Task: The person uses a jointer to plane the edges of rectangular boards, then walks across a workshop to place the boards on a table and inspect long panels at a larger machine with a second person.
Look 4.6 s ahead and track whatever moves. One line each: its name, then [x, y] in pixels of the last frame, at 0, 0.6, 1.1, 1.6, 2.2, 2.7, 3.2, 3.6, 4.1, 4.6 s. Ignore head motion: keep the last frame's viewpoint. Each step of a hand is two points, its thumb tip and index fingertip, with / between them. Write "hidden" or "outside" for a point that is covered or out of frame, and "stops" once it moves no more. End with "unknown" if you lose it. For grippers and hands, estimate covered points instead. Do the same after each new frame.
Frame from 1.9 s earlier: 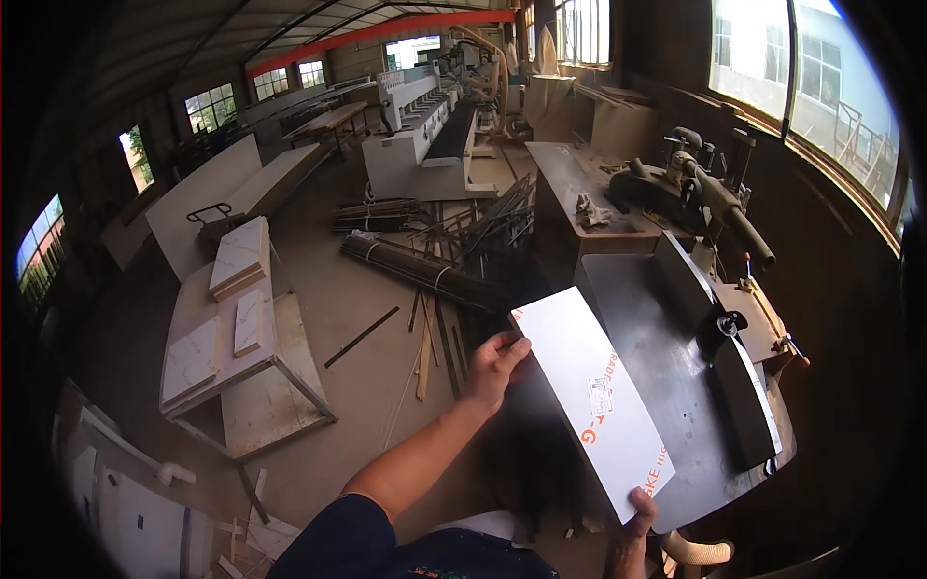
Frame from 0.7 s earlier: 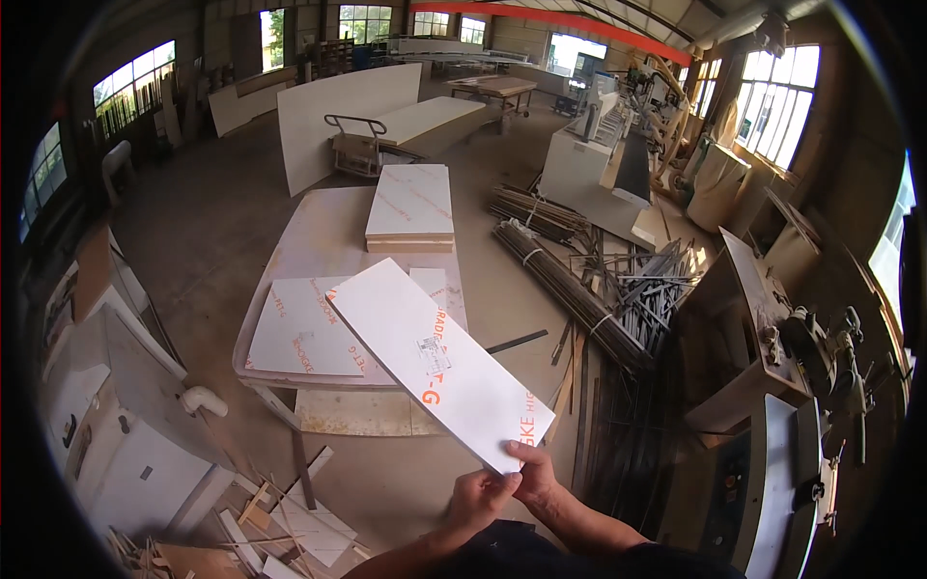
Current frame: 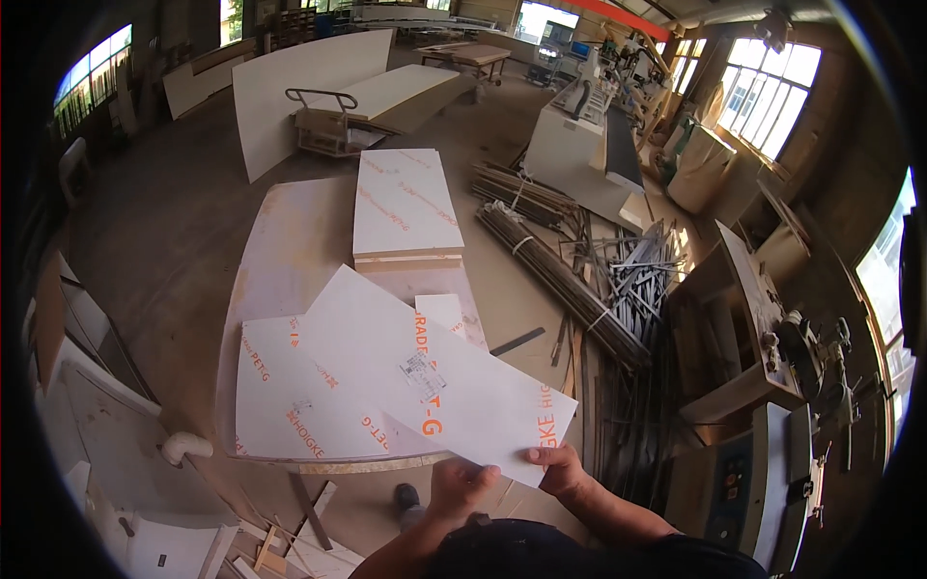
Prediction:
white rectangular board with orange lettering: [427, 376] [453, 366] [482, 382] [530, 387] [647, 410] [641, 330] [557, 220] [493, 134] [472, 95] [473, 74]
left hand: [493, 466]/[485, 480] [366, 357]/[368, 370] [361, 333]/[359, 348] [424, 308]/[419, 340] [589, 321]/[584, 348] [576, 273]/[584, 285] [551, 221]/[546, 221] [488, 134]/[483, 133] [469, 89]/[466, 95] [469, 73]/[467, 73]
right hand: [528, 455]/[510, 432] [547, 443]/[538, 414] [568, 473]/[562, 440] [619, 467]/[595, 445] [680, 470]/[661, 456] [686, 395]/[665, 382] [607, 263]/[594, 263] [550, 165]/[545, 164] [485, 105]/[481, 107] [479, 77]/[476, 79]

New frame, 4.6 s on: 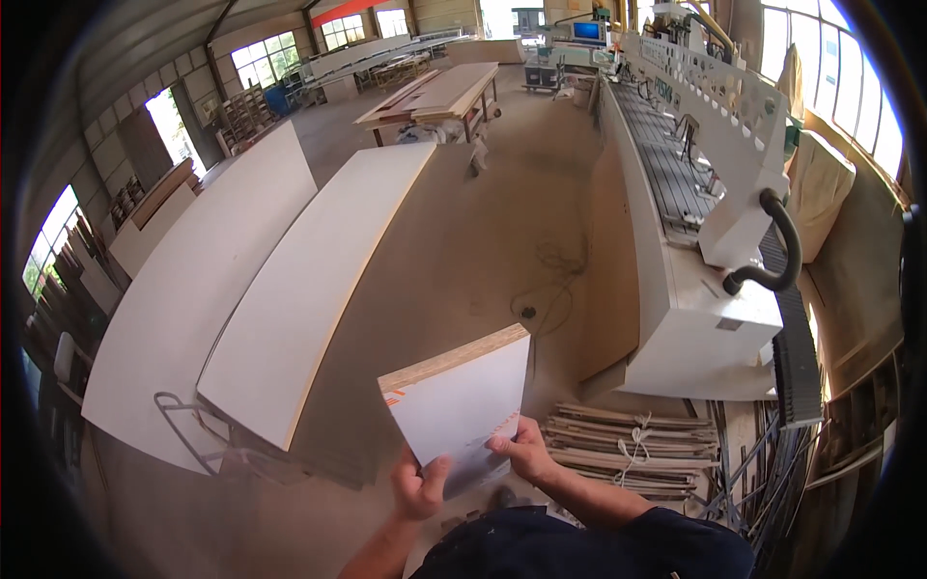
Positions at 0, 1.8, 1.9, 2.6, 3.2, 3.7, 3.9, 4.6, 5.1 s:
white rectangular board with orange lettering: [463, 420] [519, 78] [519, 77] [520, 61] [518, 54] [526, 49] [520, 51] [500, 43] [494, 39]
left hand: [443, 460]/[436, 437] [504, 81]/[507, 78] [504, 79]/[507, 76] [510, 66]/[512, 65] [513, 56]/[512, 55] [519, 50]/[520, 51] [516, 51]/[517, 53] [498, 44]/[499, 44] [492, 40]/[492, 39]
right hand: [491, 442]/[480, 428] [519, 83]/[520, 86] [519, 83]/[520, 85] [520, 63]/[522, 64] [520, 55]/[520, 57] [526, 51]/[527, 52] [522, 51]/[523, 52] [502, 41]/[503, 44] [496, 38]/[497, 39]

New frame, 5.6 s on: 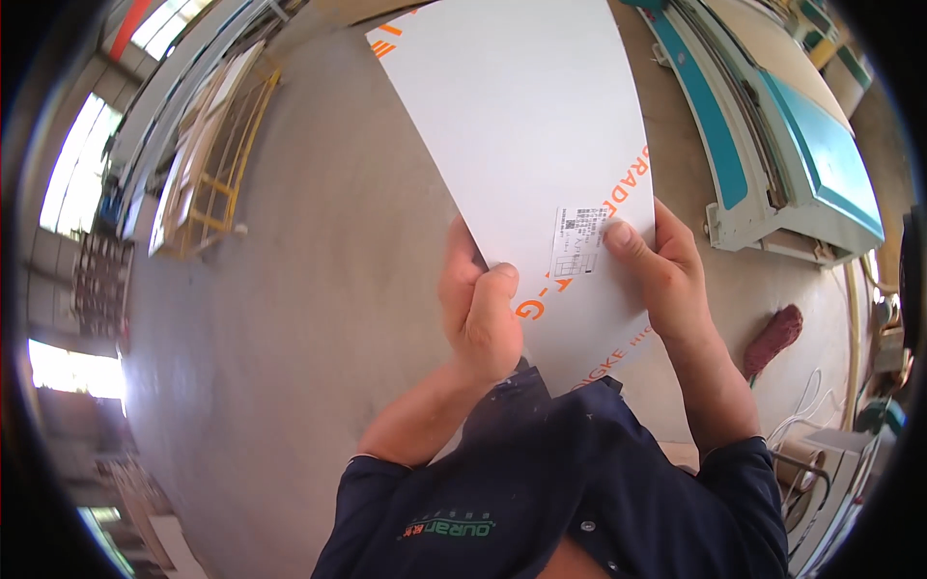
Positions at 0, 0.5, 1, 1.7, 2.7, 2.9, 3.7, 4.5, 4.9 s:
white rectangular board with orange lettering: [550, 203] outside outside outside outside outside outside outside outside
left hand: [496, 273]/[504, 200] outside outside outside outside outside outside outside outside
right hand: [612, 219]/[601, 210] outside outside outside outside outside outside outside outside

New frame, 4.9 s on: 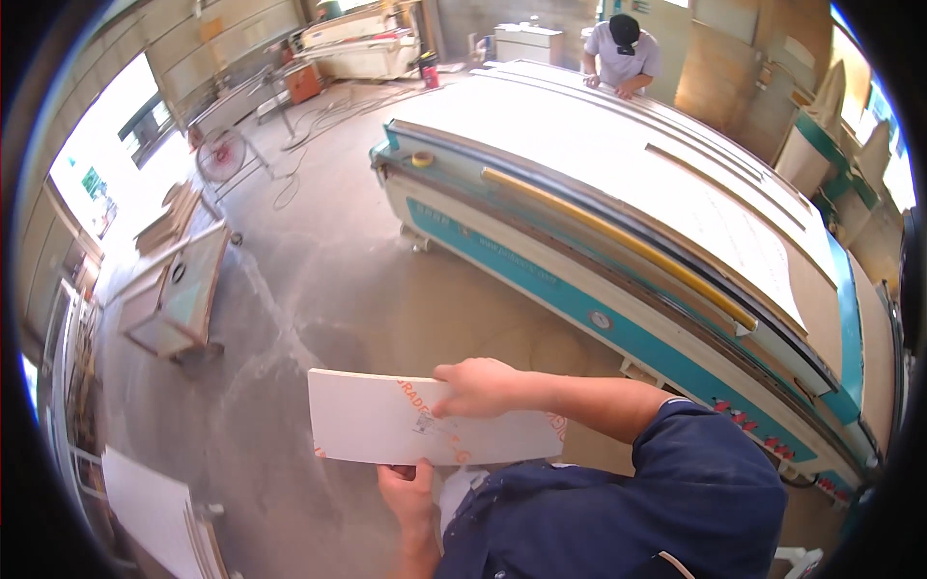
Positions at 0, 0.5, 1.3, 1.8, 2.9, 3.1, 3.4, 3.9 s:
white rectangular board with orange lettering: [420, 420] [360, 223] [421, 112] [472, 129] [457, 114] stops
long narrow white strip: hidden [651, 117] [651, 117] [651, 117] [624, 141] [617, 148] [595, 139] [588, 151]
left hand: [420, 457]/[400, 442] [348, 250]/[342, 241] [319, 131]/[324, 130] [303, 163]/[304, 166] [452, 82]/[451, 86] [467, 83]/[464, 86] [546, 62]/[545, 63] [579, 75]/[583, 79]
right hand: [437, 415]/[443, 387] [372, 213]/[386, 213] [437, 112]/[442, 121] [488, 134]/[493, 146] [524, 79]/[531, 81] [531, 86]/[536, 88] [526, 86]/[528, 88] [550, 91]/[553, 93]

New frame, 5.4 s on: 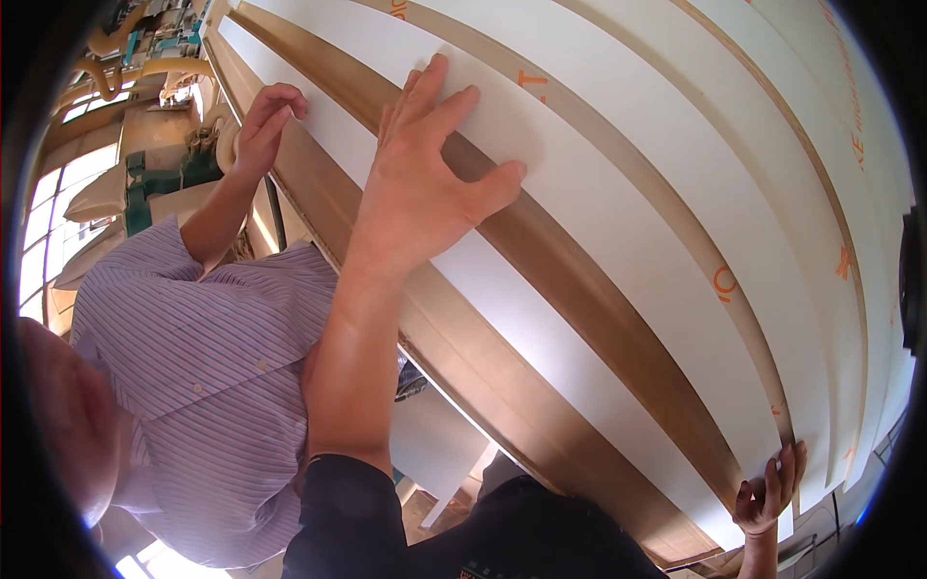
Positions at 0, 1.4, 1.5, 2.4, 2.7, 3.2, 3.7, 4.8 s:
long narrow white strip: [543, 166] [495, 104] [489, 101] [612, 206] [597, 206] [602, 208] [598, 203] [590, 204]
left hand: [512, 172]/[464, 94] [438, 122]/[446, 67] [439, 123]/[449, 68] [505, 133]/[543, 118] [537, 157]/[549, 145] [531, 166]/[559, 152] stops
right hand: [754, 487]/[774, 459] [531, 255]/[504, 167] [575, 278]/[554, 200] [764, 467]/[733, 398] [758, 458]/[725, 392] [762, 453]/[720, 387] [762, 450]/[717, 385] [754, 454]/[724, 379]

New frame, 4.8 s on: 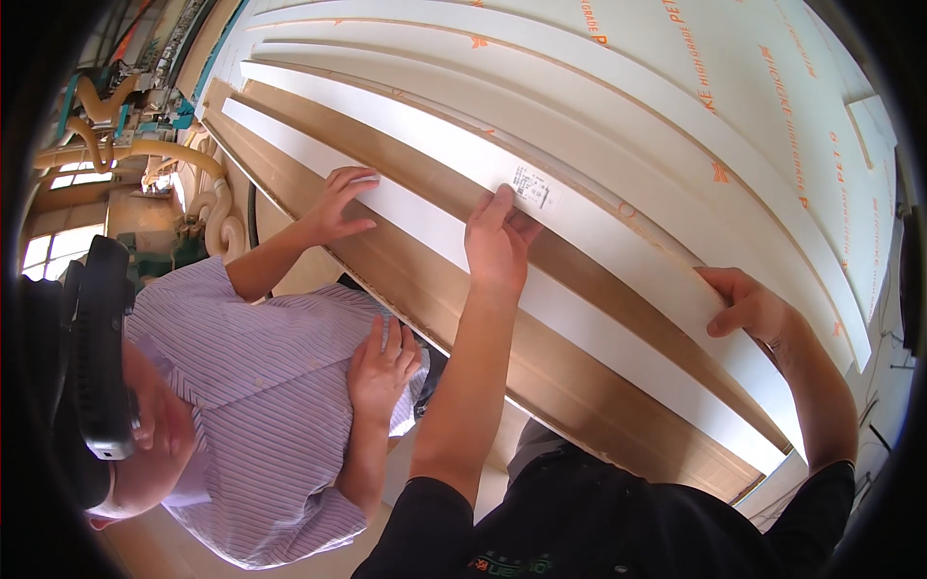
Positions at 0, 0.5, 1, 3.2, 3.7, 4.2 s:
long narrow white strip: [533, 190] [530, 187] [527, 188] [542, 208] [548, 216] [557, 226]
left hand: [501, 186]/[518, 178] [534, 207]/[537, 207] [517, 199]/[476, 149] [521, 215]/[523, 181] [523, 218]/[525, 183] [532, 224]/[535, 189]
right hand: [720, 331]/[671, 292] [709, 323]/[688, 275] [697, 322]/[691, 279] [577, 293]/[565, 246] [583, 302]/[570, 254] [590, 309]/[580, 261]

